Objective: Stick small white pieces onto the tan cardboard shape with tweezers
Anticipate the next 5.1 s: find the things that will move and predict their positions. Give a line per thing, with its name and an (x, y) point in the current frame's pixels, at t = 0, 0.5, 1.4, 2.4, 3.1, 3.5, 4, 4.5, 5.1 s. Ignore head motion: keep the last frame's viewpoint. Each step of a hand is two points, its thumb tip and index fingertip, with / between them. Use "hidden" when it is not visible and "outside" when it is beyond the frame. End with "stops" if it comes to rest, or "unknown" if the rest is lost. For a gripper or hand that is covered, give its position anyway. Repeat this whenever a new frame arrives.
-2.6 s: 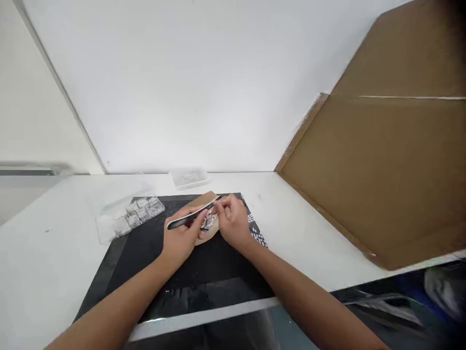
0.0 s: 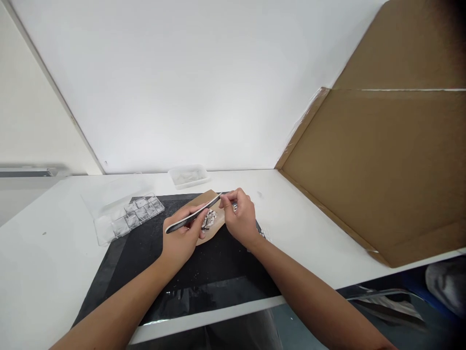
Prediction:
black nail file with white edge: (194, 215) (195, 217) (195, 216) (195, 216) (192, 215) (191, 215) (188, 213) (187, 215) (184, 217)
small clear artificial nail tip: (221, 197) (218, 202) (220, 202) (223, 199) (214, 205) (213, 207) (218, 205) (215, 206) (214, 206)
left hand: (207, 211)/(207, 207) (208, 213)/(208, 208) (207, 213)/(208, 206) (207, 213)/(208, 207) (207, 211)/(206, 207) (205, 211)/(205, 206) (202, 209)/(201, 203) (200, 208)/(199, 204) (197, 210)/(197, 204)
right hand: (221, 198)/(222, 206) (220, 199)/(224, 208) (220, 199)/(223, 208) (224, 197)/(226, 204) (216, 204)/(218, 207) (216, 207)/(216, 208) (220, 204)/(222, 205) (217, 205)/(220, 204) (216, 207)/(216, 204)

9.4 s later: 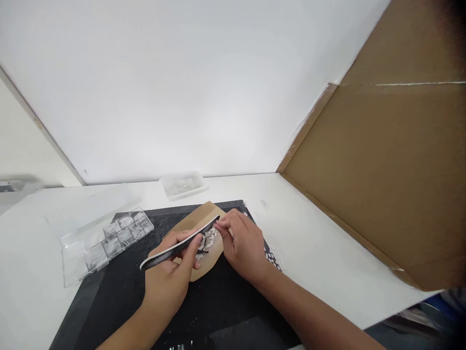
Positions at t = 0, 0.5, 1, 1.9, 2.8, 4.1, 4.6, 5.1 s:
black nail file with white edge: (181, 245) (180, 245) (181, 245) (180, 251) (181, 254) (169, 248) (176, 249) (174, 244)
left hand: (200, 239)/(197, 232) (200, 238)/(198, 235) (198, 237)/(197, 234) (201, 240)/(198, 235) (201, 241)/(201, 237) (189, 233)/(188, 225) (197, 239)/(197, 232) (195, 236)/(193, 229)
right hand: (219, 223)/(221, 232) (218, 223)/(220, 233) (216, 225)/(219, 235) (218, 221)/(221, 228) (218, 221)/(221, 230) (218, 224)/(221, 222) (223, 219)/(225, 227) (218, 224)/(220, 224)

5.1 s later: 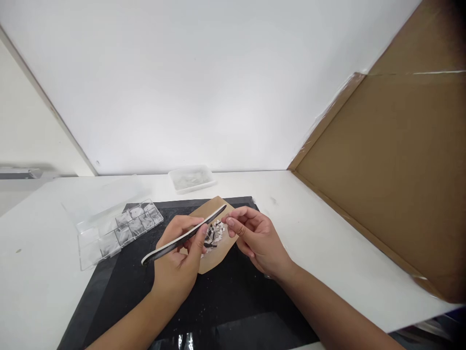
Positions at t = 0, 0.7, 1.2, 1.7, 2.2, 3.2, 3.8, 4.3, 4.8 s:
black nail file with white edge: (185, 236) (188, 236) (186, 233) (199, 243) (198, 244) (198, 242) (197, 245) (186, 241) (184, 241)
small clear artificial nail tip: (225, 220) (225, 225) (220, 224) (223, 221) (219, 227) (225, 216) (221, 224) (226, 225) (222, 237)
left hand: (205, 230)/(203, 223) (209, 231)/(208, 224) (205, 229)/(205, 222) (212, 235)/(214, 226) (212, 236)/(217, 233) (213, 235)/(218, 233) (212, 235)/(218, 234) (205, 230)/(207, 228) (203, 231)/(206, 223)
right hand: (229, 219)/(231, 219) (228, 222)/(227, 220) (227, 225)/(222, 221) (226, 219)/(226, 223) (223, 222)/(226, 229) (225, 222)/(228, 230) (223, 222)/(225, 232) (229, 223)/(229, 230) (225, 239)/(228, 244)

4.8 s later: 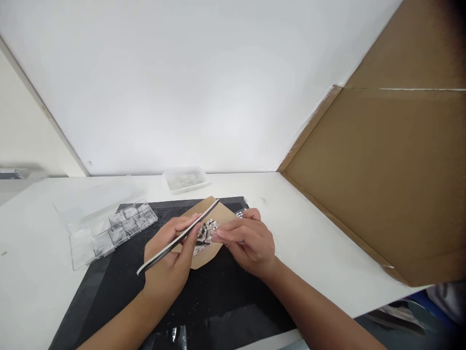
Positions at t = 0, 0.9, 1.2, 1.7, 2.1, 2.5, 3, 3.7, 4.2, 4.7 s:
black nail file with white edge: (179, 237) (177, 231) (176, 229) (178, 227) (178, 229) (178, 226) (173, 225) (178, 224) (183, 230) (189, 235)
small clear artificial nail tip: (215, 232) (269, 190) (271, 193) (272, 197) hidden hidden hidden hidden hidden hidden
left hand: (197, 227)/(200, 220) (194, 222)/(193, 218) (194, 222)/(192, 216) (194, 222)/(193, 216) (194, 222)/(194, 214) (193, 221)/(194, 215) (187, 220)/(186, 214) (189, 222)/(190, 217) (194, 227)/(197, 223) (198, 233)/(200, 228)
right hand: (217, 234)/(220, 238) (272, 190)/(272, 192) (275, 196)/(272, 194) (278, 186)/(272, 192) (281, 183)/(275, 172) (284, 186)/(259, 181) (268, 190)/(258, 178) (242, 198)/(251, 173) (199, 180)/(193, 169) unknown

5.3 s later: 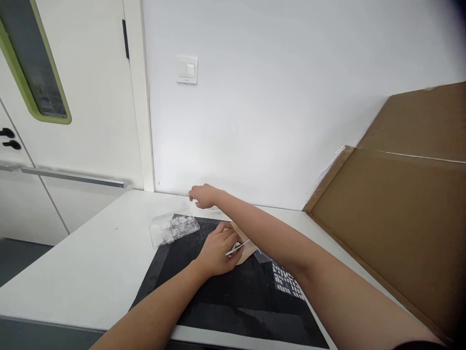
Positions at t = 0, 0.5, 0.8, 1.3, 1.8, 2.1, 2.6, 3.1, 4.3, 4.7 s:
right hand: (199, 205)/(193, 201) (201, 220)/(194, 220) (199, 228)/(194, 224) (198, 229)/(198, 225) (191, 222)/(194, 220) (183, 215)/(182, 219) (179, 222)/(175, 220) (177, 223)/(176, 218) (178, 224)/(175, 224) (178, 225)/(178, 223)

